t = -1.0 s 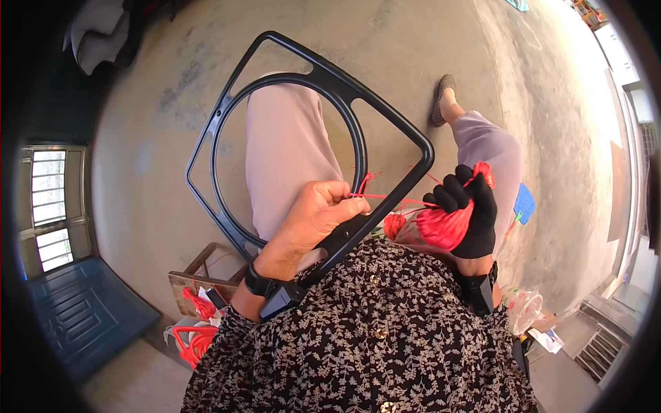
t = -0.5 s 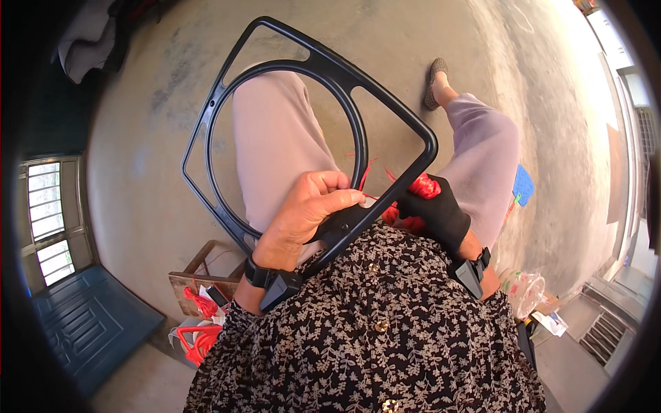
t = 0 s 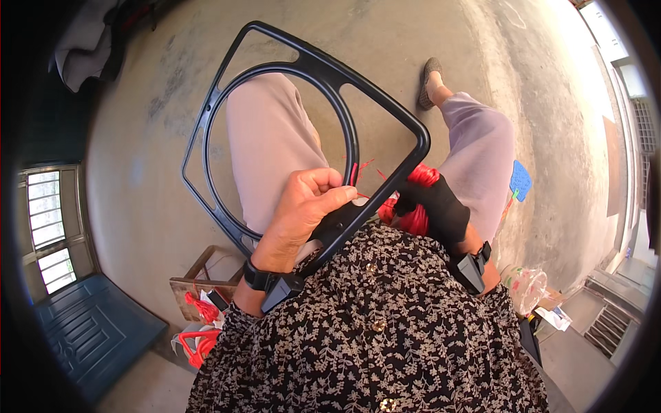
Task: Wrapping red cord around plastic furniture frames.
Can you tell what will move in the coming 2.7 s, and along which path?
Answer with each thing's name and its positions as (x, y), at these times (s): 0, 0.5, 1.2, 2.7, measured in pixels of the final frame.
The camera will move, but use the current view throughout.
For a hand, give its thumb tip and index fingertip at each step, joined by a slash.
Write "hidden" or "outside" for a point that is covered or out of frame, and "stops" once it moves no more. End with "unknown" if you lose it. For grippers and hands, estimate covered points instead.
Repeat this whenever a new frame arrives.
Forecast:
black plastic stool frame: (304, 153) (291, 152) (308, 141) (279, 153)
bundle of red cord: (417, 201) (425, 128) (390, 158) (525, 178)
left hand: (351, 189)/(350, 196) (346, 171)/(350, 176) (379, 189)/(382, 174) (337, 167)/(342, 173)
right hand: (402, 182)/(392, 182) (418, 136)/(429, 116) (415, 107)/(337, 95) (526, 146)/(518, 142)

